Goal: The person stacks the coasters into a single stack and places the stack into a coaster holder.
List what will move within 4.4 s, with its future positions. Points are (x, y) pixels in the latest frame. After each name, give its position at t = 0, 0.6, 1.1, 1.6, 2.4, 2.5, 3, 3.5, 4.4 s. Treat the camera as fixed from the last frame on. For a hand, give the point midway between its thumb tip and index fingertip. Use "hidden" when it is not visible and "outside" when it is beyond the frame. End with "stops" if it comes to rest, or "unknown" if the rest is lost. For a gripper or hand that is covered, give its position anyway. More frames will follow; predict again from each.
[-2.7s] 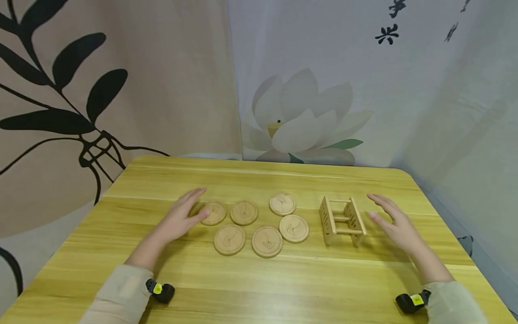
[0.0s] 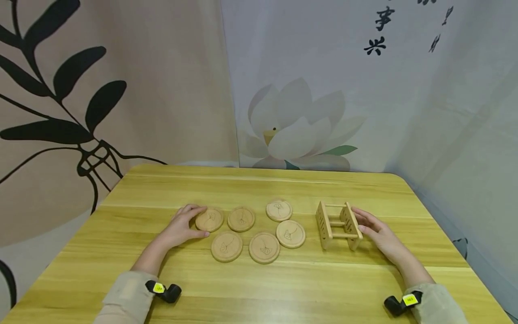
round wooden coaster: (210, 220) (208, 219) (208, 220) (207, 218) (214, 216) (216, 217) (226, 221) (238, 223) (263, 226)
left hand: (204, 219) (203, 219) (203, 219) (202, 217) (208, 216) (210, 216) (221, 220) (231, 223) (256, 226)

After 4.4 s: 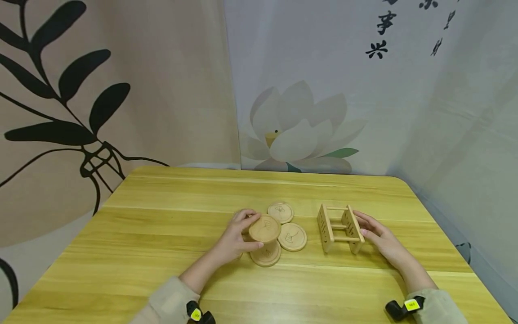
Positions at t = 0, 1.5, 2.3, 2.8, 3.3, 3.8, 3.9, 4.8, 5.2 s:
round wooden coaster: (265, 229) (292, 232) stops
left hand: (257, 228) (287, 231) (287, 232) (286, 234) (286, 234) (286, 234) (286, 234) (276, 218) (273, 213)

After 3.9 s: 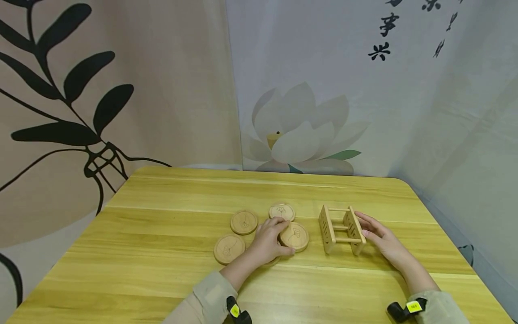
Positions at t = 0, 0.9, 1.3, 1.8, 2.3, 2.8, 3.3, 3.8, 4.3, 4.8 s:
left hand: (288, 235) (278, 219) (275, 214) (275, 212) (276, 212) (277, 213) (278, 213) (276, 210) (275, 205) (280, 210)

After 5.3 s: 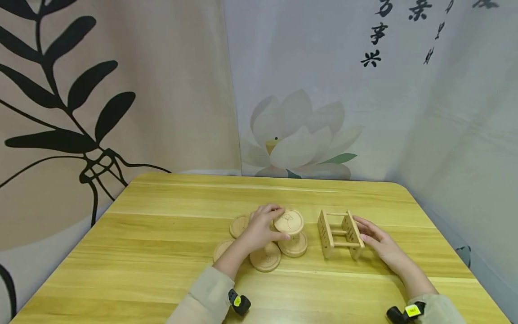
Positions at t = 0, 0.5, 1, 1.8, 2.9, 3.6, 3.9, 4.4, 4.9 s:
pale round wooden coaster: (289, 222) (294, 231) (295, 235) stops
left hand: (283, 222) (287, 230) (288, 234) (289, 237) (288, 237) (269, 237) (256, 239) (237, 244) (225, 251)

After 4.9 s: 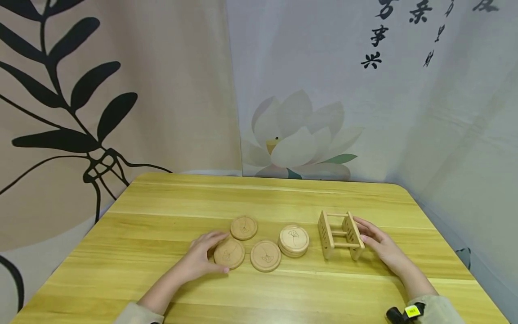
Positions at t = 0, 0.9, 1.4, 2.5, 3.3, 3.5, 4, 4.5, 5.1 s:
round wooden coaster: (229, 254) (229, 254) (230, 254) (243, 247) (265, 239) (270, 237) (279, 234) (290, 234) (294, 235)
left hand: (225, 251) (224, 254) (224, 254) (238, 247) (260, 239) (264, 237) (273, 233) (284, 233) (288, 234)

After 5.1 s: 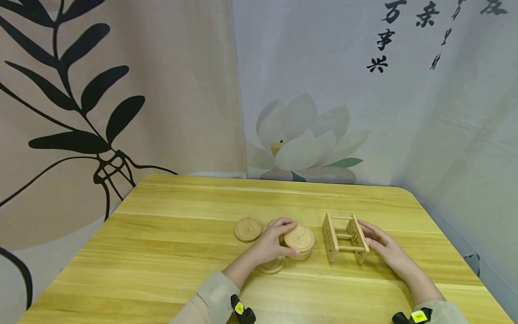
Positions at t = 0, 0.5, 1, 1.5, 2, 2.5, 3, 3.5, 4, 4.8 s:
left hand: (293, 237) (292, 238) (293, 238) (284, 232) (261, 224) (249, 226) (246, 228) stops

